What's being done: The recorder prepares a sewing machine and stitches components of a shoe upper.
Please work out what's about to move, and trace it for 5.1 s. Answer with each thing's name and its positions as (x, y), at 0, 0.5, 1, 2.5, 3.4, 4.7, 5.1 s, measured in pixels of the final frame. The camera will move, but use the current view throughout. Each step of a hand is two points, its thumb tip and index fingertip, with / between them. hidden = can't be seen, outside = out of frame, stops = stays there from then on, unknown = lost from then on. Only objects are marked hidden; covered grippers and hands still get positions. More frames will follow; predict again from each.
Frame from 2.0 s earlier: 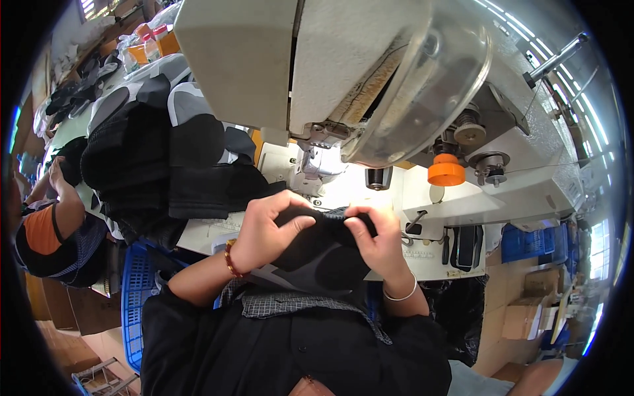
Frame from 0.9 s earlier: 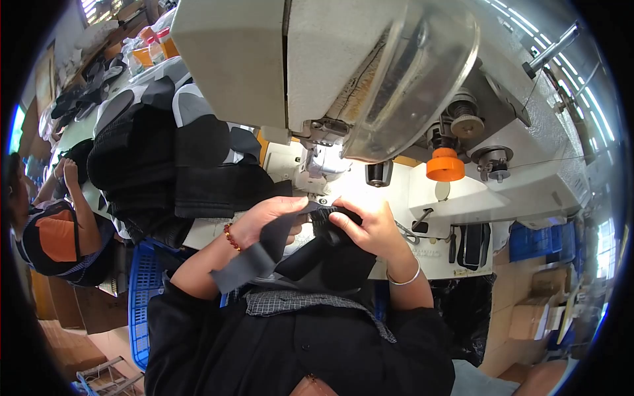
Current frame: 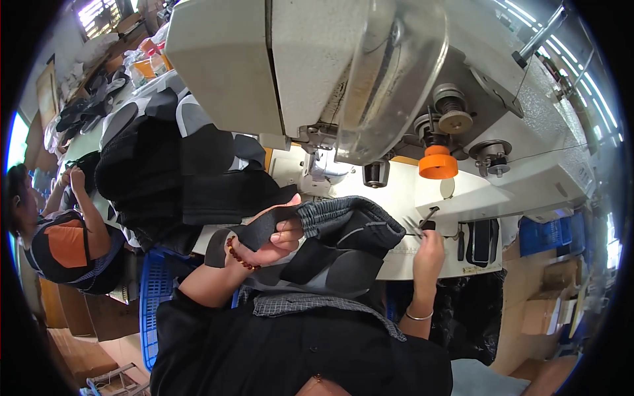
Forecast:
black and grey shoe upper with ribbed cuff: (332, 247) (333, 251) (326, 260) (333, 256) stops
dark grey fabric strip with wide end: (248, 235) (250, 244) hidden (285, 281) stops
metal thread snips: (415, 229) (413, 271) (319, 232) (327, 227) (323, 226) (326, 234) (340, 228)
left hand: (292, 197)/(283, 216) (297, 197)/(305, 212) (308, 256)/(299, 222) (309, 237)/(300, 222) (308, 238)/(303, 226) (312, 240)/(307, 231) (305, 237)/(301, 228)
right hand: (423, 238)/(423, 234) (377, 252)/(385, 229) (306, 236)/(314, 230) (326, 235)/(332, 221) (326, 234)/(332, 220) (322, 233)/(330, 228) (326, 230)/(329, 211)

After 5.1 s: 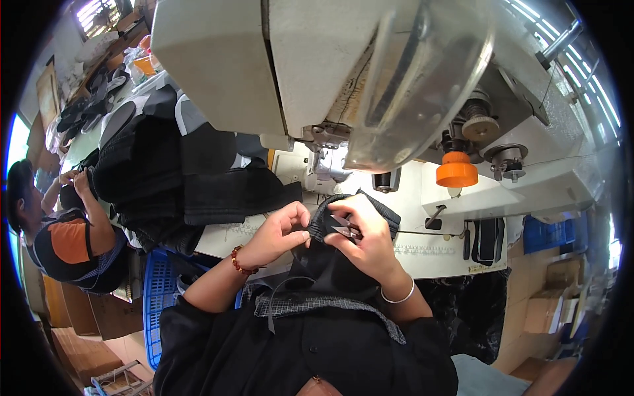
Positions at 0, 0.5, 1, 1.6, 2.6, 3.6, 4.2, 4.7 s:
black and grey shoe upper with ribbed cuff: (337, 259) (340, 259) (338, 260) (344, 260) (335, 259) (338, 256) (323, 259) (326, 261)
dark grey fabric strip with wide end: (289, 279) (258, 234) hidden hidden (287, 150) stops
metal thread snips: (346, 231) (343, 222) (341, 226) (351, 221) (370, 227) (404, 224) (406, 231) (390, 243)
left hand: (310, 237)/(306, 227) (250, 171)/(246, 168) (251, 87)/(249, 77) (298, 190)/(296, 188) (310, 240)/(316, 235) (307, 212)/(304, 216) (302, 206)/(301, 198) (327, 218)/(322, 216)
right hand: (331, 230)/(335, 211) (331, 229)/(334, 219) (332, 225)/(333, 214) (334, 224)/(336, 211) (353, 218)/(356, 221) (393, 206)/(405, 218) (412, 233)/(423, 212) (416, 227)/(420, 208)

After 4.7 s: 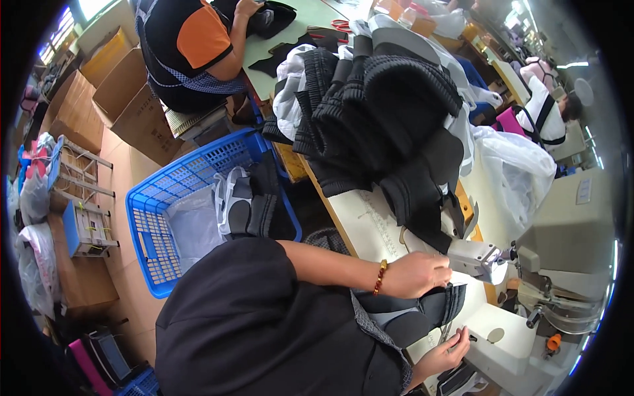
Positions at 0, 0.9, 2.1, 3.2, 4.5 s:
black and grey shoe upper with ribbed cuff: (416, 312) (404, 297) (415, 294) (415, 294) (441, 298)
stack of black and grey shoe uppers: (376, 109) (376, 109) (370, 110) (228, 213) (363, 233)
left hand: (441, 286)/(441, 282) (367, 208)/(360, 206) (259, 119)/(279, 114) (156, 203)/(154, 203) (399, 133)/(401, 131)
right hand: (453, 335)/(465, 327) (427, 281)/(448, 269) (332, 118)/(380, 77) (240, 238)/(237, 223) (392, 264)/(401, 256)

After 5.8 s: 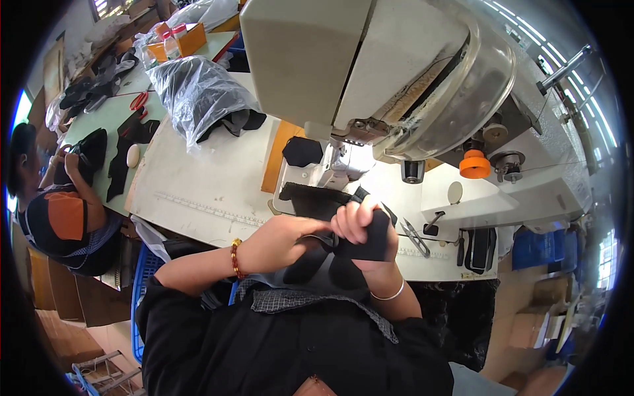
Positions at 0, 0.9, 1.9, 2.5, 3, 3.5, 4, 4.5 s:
black and grey shoe upper with ribbed cuff: (327, 243) (327, 243) (369, 230) (378, 215) (378, 208) (378, 216) (374, 233) (371, 225)
dark grey fabric strip with wide end: (369, 238) (313, 265) (317, 217) (323, 204) (321, 203) (329, 204) (325, 213) (321, 213)
left hand: (317, 247)/(329, 232) (295, 277)/(314, 275) (307, 213)/(312, 211) (316, 191)/(320, 190) (314, 190)/(314, 189) (321, 192)/(323, 190) (316, 187)/(322, 190) (312, 192)/(336, 176)
right hand: (372, 209)/(371, 220) (284, 246)/(272, 248) (363, 185)/(355, 179) (373, 184)/(360, 168) (367, 194)/(368, 187) (361, 207)/(362, 185) (353, 209)/(351, 182) (367, 196)/(364, 174)

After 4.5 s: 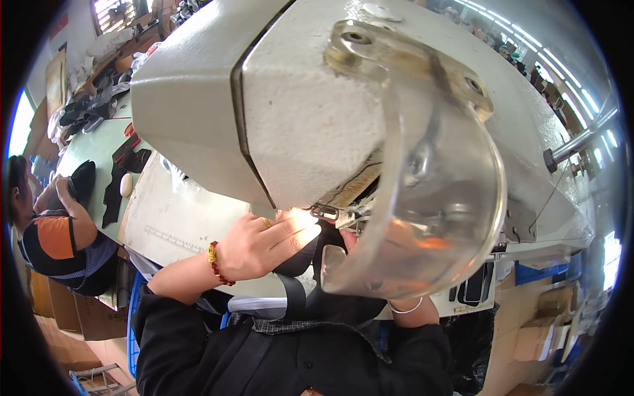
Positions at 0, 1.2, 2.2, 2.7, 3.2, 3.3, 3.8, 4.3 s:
black and grey shoe upper with ribbed cuff: (335, 292) (338, 279) (337, 275) (339, 276) (340, 278) (341, 278) (339, 278) (337, 281)
left hand: (287, 243)/(310, 228) (290, 242)/(314, 227) (291, 242)/(312, 226) (298, 241)/(313, 226) stops
right hand: (351, 240)/(346, 218) (398, 220)/(364, 215) (399, 224)/(353, 208) (346, 238)/(344, 211) (354, 230)/(344, 217) (352, 232)/(345, 219) (347, 224)/(346, 211) (346, 231)/(337, 216)

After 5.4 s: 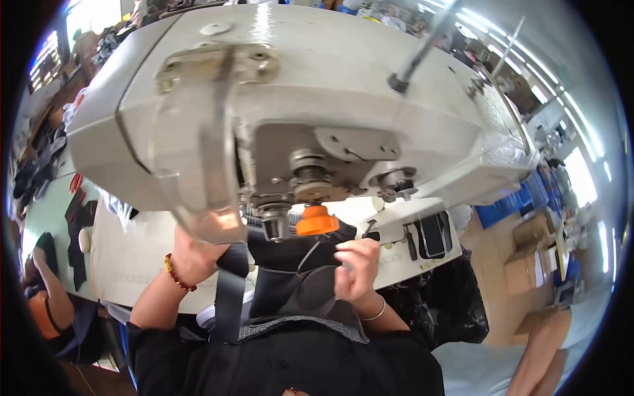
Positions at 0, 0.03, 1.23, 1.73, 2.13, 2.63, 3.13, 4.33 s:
black and grey shoe upper with ribbed cuff: (297, 272) (297, 273) (286, 289) (286, 285) (280, 283) (280, 282) (289, 276) (287, 274)
dark grey fabric strip with wide end: (231, 277) (231, 277) (266, 264) (263, 262) (261, 259) (263, 251) (225, 276) (272, 255)
left hand: (229, 245)/(237, 227) (229, 245)/(235, 227) (234, 243)/(242, 227) (239, 249)/(243, 235) (240, 251)/(243, 239) (241, 245)/(246, 234) (242, 250)/(233, 245) (245, 238)/(250, 227)
right hand: (331, 266)/(331, 253) (347, 260)/(349, 250) (292, 235)/(274, 220) (285, 244)/(278, 221) (278, 236)/(268, 212) (282, 226)/(276, 215) (291, 232)/(289, 226) (289, 224)/(285, 202)

